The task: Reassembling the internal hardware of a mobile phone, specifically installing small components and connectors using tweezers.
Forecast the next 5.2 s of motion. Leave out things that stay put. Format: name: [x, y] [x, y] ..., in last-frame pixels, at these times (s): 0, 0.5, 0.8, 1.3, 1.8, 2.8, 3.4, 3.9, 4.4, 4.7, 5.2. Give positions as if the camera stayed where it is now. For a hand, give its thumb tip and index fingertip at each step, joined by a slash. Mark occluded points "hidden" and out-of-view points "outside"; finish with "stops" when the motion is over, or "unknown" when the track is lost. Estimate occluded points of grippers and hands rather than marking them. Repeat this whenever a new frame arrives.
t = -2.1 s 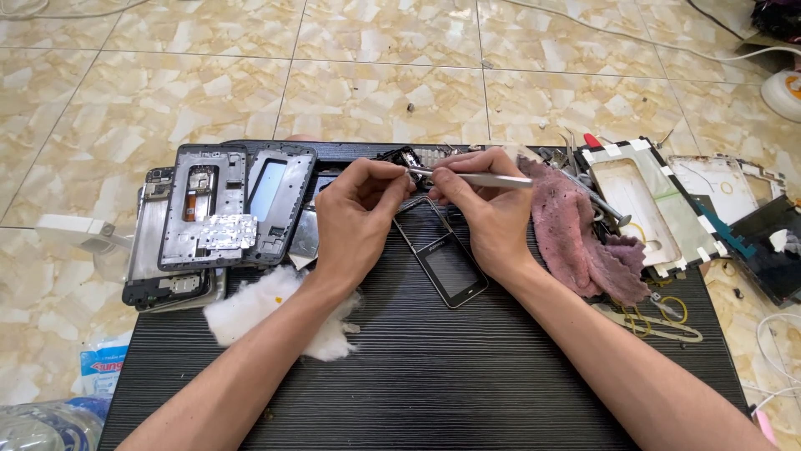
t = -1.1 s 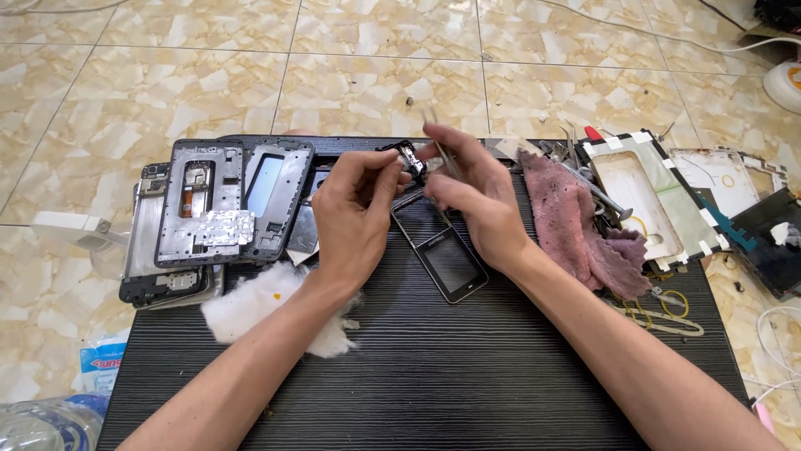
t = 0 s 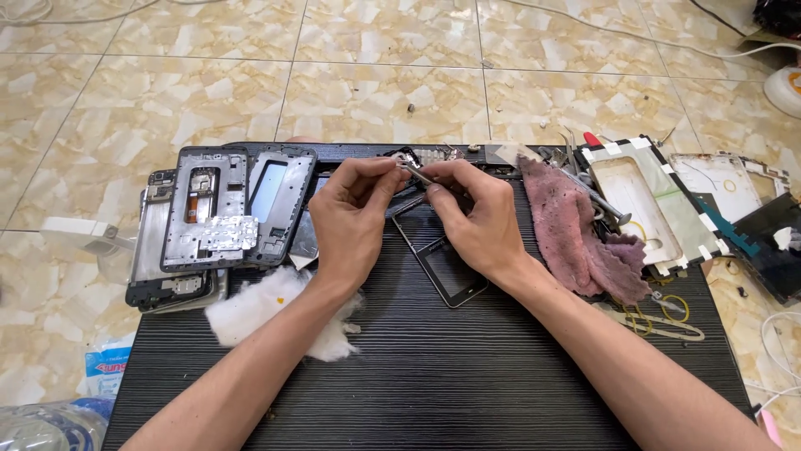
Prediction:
metal tweezers: [432, 183] [432, 179] [432, 184] [438, 178] [432, 184] [428, 180] [427, 181] [428, 179] [423, 180] [416, 181] [220, 200]
small cotton wad: [400, 162] [398, 162] [398, 165] [394, 170] [396, 169] [396, 165] [397, 164] [397, 161] [400, 163] [392, 161] [202, 163]
left hand: [399, 173]/[398, 166] [398, 170]/[395, 163] [399, 171]/[389, 152] [401, 172]/[399, 158] [409, 176]/[399, 153] [391, 164]/[382, 145] [392, 166]/[384, 146] [399, 166]/[389, 143] [395, 168]/[399, 153] [385, 165]/[391, 150] [71, 177]/[57, 163]
right hand: [433, 187]/[418, 174] [436, 180]/[421, 168] [430, 182]/[412, 173] [441, 179]/[426, 170] [432, 183]/[415, 177] [438, 182]/[422, 172] [434, 185]/[418, 174] [433, 179]/[421, 172] [430, 181]/[418, 173] [422, 185]/[409, 174] [230, 206]/[225, 208]

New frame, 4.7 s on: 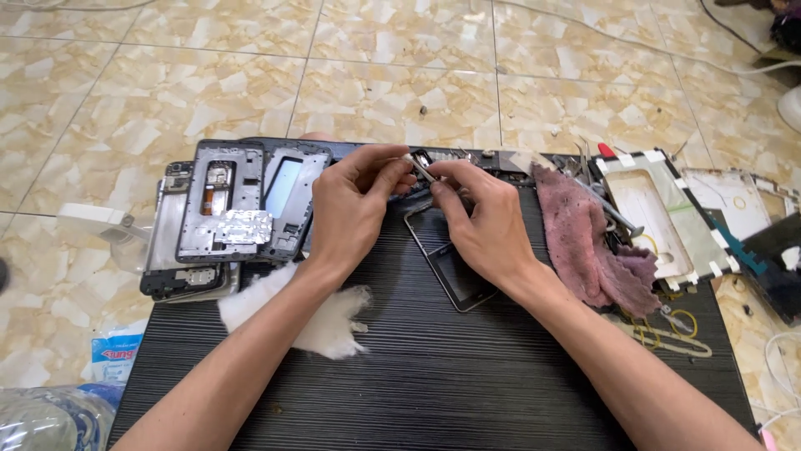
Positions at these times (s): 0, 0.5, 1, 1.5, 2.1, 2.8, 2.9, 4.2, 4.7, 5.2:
metal tweezers: [432, 178] [238, 192] [101, 224] [85, 243] [66, 230] [74, 225] [75, 225] [100, 190] [326, 153] [492, 167]
small cotton wad: [408, 158] [221, 154] [80, 187] [58, 192] [38, 185] [51, 183] [54, 183] [73, 149] [305, 126] [463, 148]
clear spray bottle with white head: [115, 232] [115, 232] [115, 232] [71, 223] [42, 203] [34, 201] [35, 201] [49, 205] [124, 211] [124, 211]
left hand: [401, 162]/[408, 146] [92, 165]/[79, 150] [33, 251]/[42, 192] [95, 223]/[2, 192] [77, 202]/outside [77, 206]/outside [78, 206]/outside [116, 219]/outside outside [471, 225]/[445, 180]
right hand: [438, 183]/[425, 171] [248, 198]/[242, 200] [102, 239]/[98, 230] [71, 237]/[62, 236] [54, 234]/[50, 232] [67, 231]/[58, 231] [69, 231]/[60, 231] [98, 196]/[86, 200] [323, 166]/[312, 176] [501, 181]/[485, 161]

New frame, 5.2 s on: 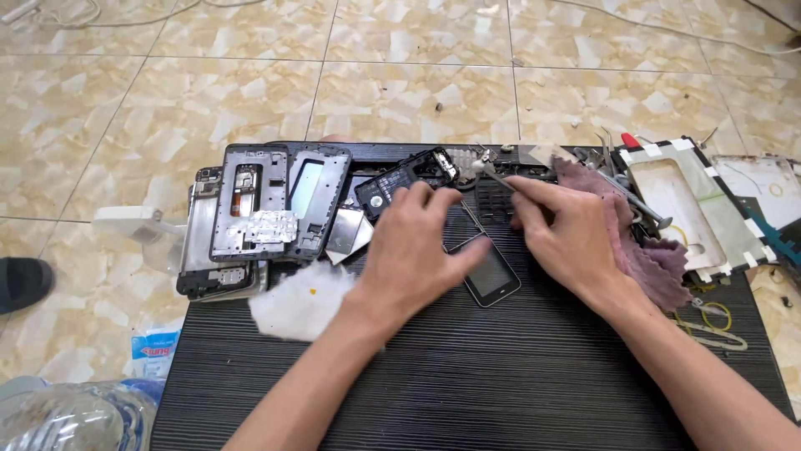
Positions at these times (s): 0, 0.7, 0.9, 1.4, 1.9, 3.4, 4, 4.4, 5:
metal tweezers: [508, 184] [505, 187] [514, 183] [512, 168] [506, 177] [495, 182] [488, 194] stops
small cotton wad: [478, 165] [478, 170] [483, 166] [486, 153] [478, 165] [471, 175] [466, 192] stops
black phone front cover with screen window: [478, 254] [475, 237] [462, 223] [462, 211] [462, 203] [454, 199] [457, 194] [447, 197] [448, 198]
left hand: [485, 245]/[459, 199] [496, 265]/[449, 176] [474, 248]/[447, 181] [469, 202]/[462, 162] [471, 218]/[462, 134] [451, 217]/[452, 131] [454, 221]/[461, 134] [447, 217]/[449, 128] [446, 217]/[448, 130]
right hand: [518, 198]/[501, 178] [519, 199]/[502, 183] [524, 190]/[510, 179] [534, 175]/[512, 156] [525, 188]/[503, 171] [523, 194]/[497, 182] [517, 203]/[492, 194] stops

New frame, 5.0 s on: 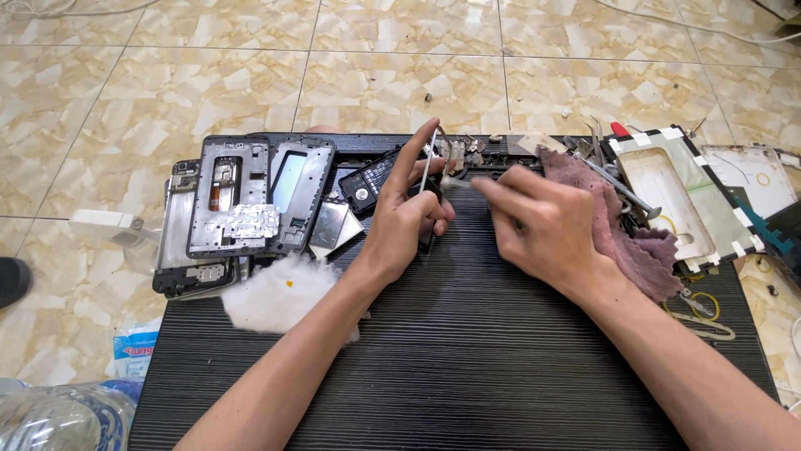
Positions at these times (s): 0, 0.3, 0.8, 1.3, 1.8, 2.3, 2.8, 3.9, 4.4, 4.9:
metal tweezers: [471, 184] [469, 182] [473, 178] [474, 173] [456, 181] [450, 173] [450, 178] [448, 202] [448, 196] [462, 181]
small cotton wad: [447, 183] [445, 180] [450, 176] [444, 166] [443, 165] [429, 146] [436, 165] [432, 185] [430, 180] [436, 178]
left hand: [430, 210]/[432, 121] [432, 209]/[434, 119] [435, 213]/[442, 124] [438, 217]/[444, 125] [444, 217]/[439, 122] [438, 218]/[426, 125] [438, 221]/[422, 126] [431, 217]/[410, 126] [429, 212]/[407, 123] [427, 214]/[417, 124]
right hand: [501, 194]/[476, 188] [499, 189]/[476, 183] [505, 193]/[476, 182] [502, 186]/[482, 174] [471, 194]/[450, 184] [468, 190]/[453, 181] [465, 193]/[447, 185] [464, 213]/[450, 210] [458, 210]/[447, 207] [481, 188]/[468, 185]

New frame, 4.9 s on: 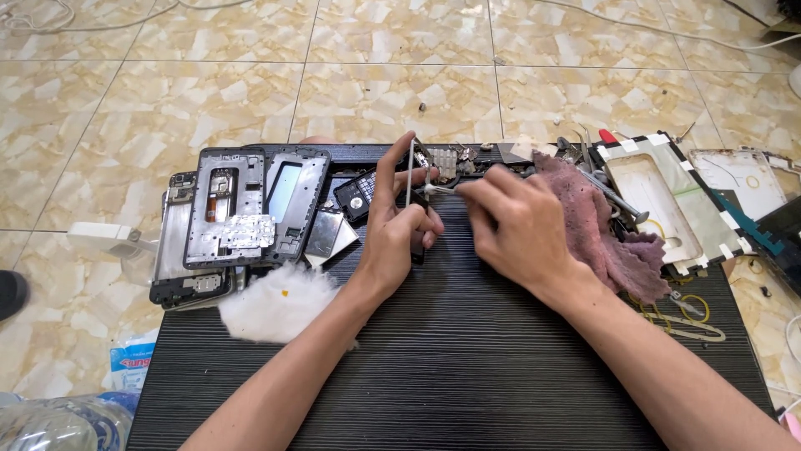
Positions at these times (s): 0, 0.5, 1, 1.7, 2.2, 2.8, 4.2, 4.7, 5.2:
metal tweezers: [453, 190] [464, 191] [464, 189] [464, 193] [472, 183] [482, 170] [484, 169] [485, 168] [502, 157]
small cotton wad: [428, 188] [441, 196] [441, 193] [441, 199] [444, 209] [452, 194] [448, 202] [449, 201] [468, 170]
black phone front cover with screen window: [418, 199] [423, 208] [423, 205] [422, 203] [422, 212] stops
left hand: [420, 223]/[408, 136] [419, 231]/[428, 135] [421, 228]/[429, 134] [420, 226]/[426, 133] [422, 232]/[446, 144] [420, 233]/[448, 145] [419, 228]/[444, 142] [417, 228]/[444, 143] [414, 227]/[436, 147]
right hand: [472, 197]/[459, 194] [481, 187]/[467, 189] [482, 188]/[467, 188] [481, 188]/[466, 192] [484, 176]/[461, 189] [503, 169]/[472, 174] [480, 179]/[460, 180] [484, 177]/[461, 180] [498, 158]/[486, 152]

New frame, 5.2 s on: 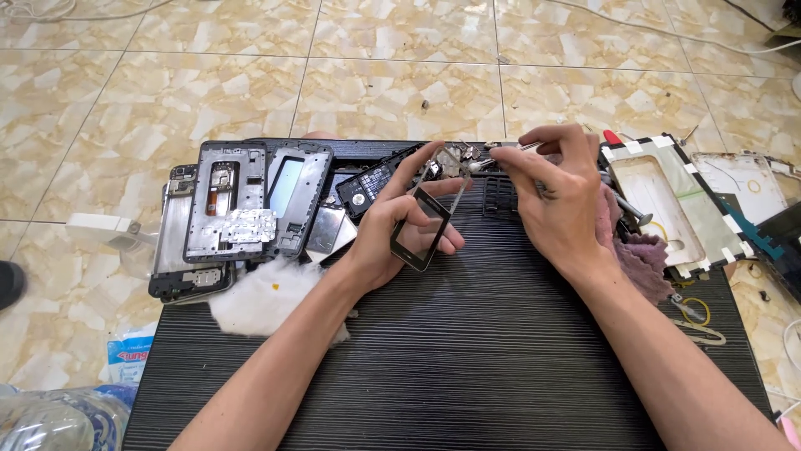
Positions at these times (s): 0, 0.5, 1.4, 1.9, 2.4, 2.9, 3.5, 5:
metal tweezers: [509, 154] [506, 153] [506, 156] [499, 154] [476, 164] [469, 176] [467, 173] [464, 179]
small cotton wad: [474, 167] [464, 165] [465, 167] [460, 163] [451, 163] [449, 173] [450, 169] [445, 179]
left hand: [419, 223]/[442, 142] [423, 228]/[456, 154] [423, 228]/[455, 156] [426, 228]/[462, 156] [425, 222]/[449, 149] [430, 228]/[458, 156] stops
right hand: [505, 155]/[493, 148] [494, 153]/[483, 145] [496, 157]/[483, 150] [491, 155]/[478, 146] [490, 167]/[480, 161] [478, 186]/[466, 180] [480, 180]/[468, 171] [479, 184]/[468, 181]

